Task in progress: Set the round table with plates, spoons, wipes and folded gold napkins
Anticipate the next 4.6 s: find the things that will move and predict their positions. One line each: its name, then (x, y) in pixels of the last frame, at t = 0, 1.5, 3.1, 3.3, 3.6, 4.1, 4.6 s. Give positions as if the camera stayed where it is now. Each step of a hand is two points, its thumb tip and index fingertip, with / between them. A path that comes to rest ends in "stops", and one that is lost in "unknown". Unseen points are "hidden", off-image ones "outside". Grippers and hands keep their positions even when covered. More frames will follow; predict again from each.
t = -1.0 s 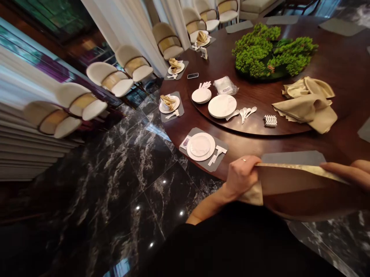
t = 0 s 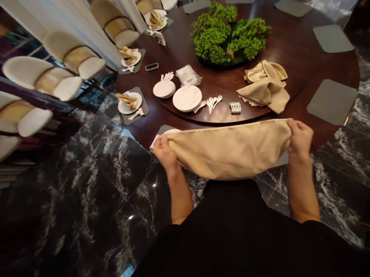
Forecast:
gold satin napkin: (230, 150) (241, 138) (303, 160) (275, 140) (302, 128) (254, 147) (253, 148)
left hand: (174, 139)/(181, 142) (233, 160)/(239, 152) (237, 84)/(211, 90) (277, 102)/(262, 97) (266, 111)/(260, 103) (230, 163)/(230, 163) (232, 163)/(230, 163)
right hand: (290, 120)/(287, 130) (237, 157)/(238, 160) outside (335, 113)/(331, 115) (355, 133)/(340, 130) (253, 174)/(253, 176) (251, 174)/(253, 179)

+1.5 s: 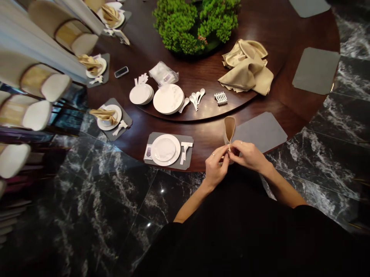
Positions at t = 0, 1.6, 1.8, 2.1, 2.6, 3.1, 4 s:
gold satin napkin: (230, 131) (293, 145) (265, 124) (289, 106) (248, 134) (247, 134) (246, 136)
left hand: (225, 155)/(230, 146) (205, 74)/(178, 87) (259, 84)/(242, 81) (249, 96)/(242, 88) (228, 155)/(228, 155) (230, 154)/(227, 155) (231, 156)/(226, 156)
right hand: (228, 152)/(231, 155) outside (320, 83)/(316, 86) (342, 101)/(327, 101) (252, 160)/(252, 162) stops

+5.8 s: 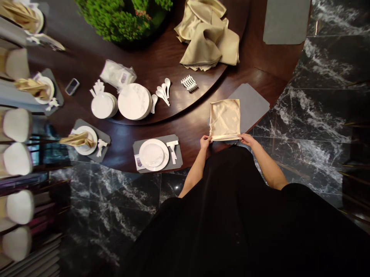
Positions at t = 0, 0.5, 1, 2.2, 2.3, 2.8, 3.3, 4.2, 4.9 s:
gold satin napkin: (225, 120) (225, 122) (223, 118) (223, 134) (222, 135) (217, 144) (208, 141) (206, 133) (210, 136)
left hand: (214, 135)/(209, 138) (216, 140)/(211, 140) (209, 126)/(207, 128) (214, 143)/(210, 146) (215, 147)/(212, 148) (200, 151)/(200, 150) (184, 159)/(184, 160) (196, 144)/(196, 144) (210, 147)/(212, 143)
right hand: (235, 135)/(241, 136) (236, 137)/(239, 136) (240, 123)/(243, 122) (235, 138)/(237, 137) (236, 140)/(238, 138) (237, 144)/(236, 138) (228, 139)/(235, 127) (221, 131)/(225, 126) (224, 137)/(222, 136)

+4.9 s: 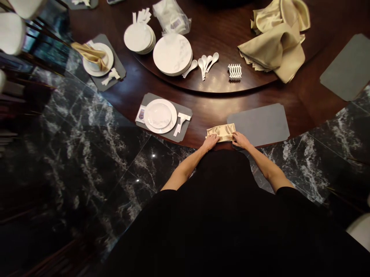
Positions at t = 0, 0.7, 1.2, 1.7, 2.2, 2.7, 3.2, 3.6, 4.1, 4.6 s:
gold satin napkin: (221, 132) (221, 132) (221, 132) (226, 137) (224, 136) (223, 137) (220, 134) (219, 134) (217, 136) (216, 138)
left hand: (216, 142)/(219, 139) (215, 141)/(219, 137) (216, 141)/(218, 136) (223, 144)/(222, 140) (221, 145)/(219, 134) (220, 142)/(216, 135) (217, 136)/(214, 132) (217, 137)/(213, 133) (216, 138)/(211, 134) (215, 139)/(209, 135)
right hand: (233, 141)/(231, 139) (233, 140)/(229, 137) (231, 137)/(229, 136) (220, 124)/(217, 121) (221, 126)/(219, 123) (220, 143)/(219, 144) (224, 140)/(227, 139) (226, 136)/(225, 137) (224, 142)/(222, 135) (224, 143)/(220, 136)

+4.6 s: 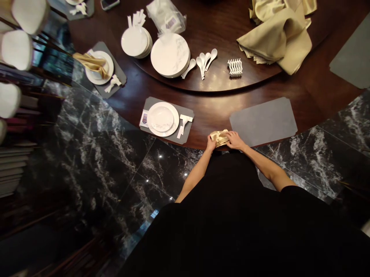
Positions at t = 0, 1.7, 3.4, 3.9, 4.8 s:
gold satin napkin: (220, 138) (215, 138) (203, 142) (201, 135) (174, 126)
left hand: (218, 139)/(213, 135) (223, 144)/(222, 140) unknown
right hand: (227, 142)/(223, 136) (217, 137)/(215, 134) (212, 132)/(211, 135) (208, 124)/(207, 119) (167, 132)/(172, 126)

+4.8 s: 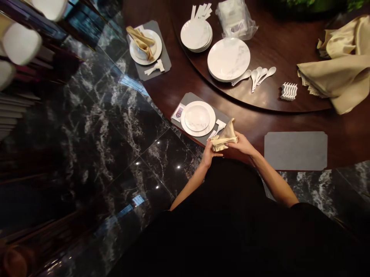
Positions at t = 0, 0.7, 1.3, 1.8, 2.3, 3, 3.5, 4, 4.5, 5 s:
gold satin napkin: (224, 137) (222, 134) (197, 119) (198, 116) (198, 115) (198, 114) (198, 114) (197, 116) (198, 119) (199, 119)
left hand: (215, 141)/(216, 137) (216, 136)/(213, 132) (197, 121)/(196, 119) (199, 118)/(196, 114) (186, 122)/(182, 117) (189, 121)/(186, 114) unknown
right hand: (225, 144)/(226, 137) (227, 129)/(228, 135) (238, 140)/(239, 143) (239, 144)/(240, 147) (241, 145)/(243, 148) (233, 130)/(230, 127) (198, 112)/(195, 105) (201, 118)/(199, 118) (202, 118)/(199, 116) (203, 121)/(200, 122)

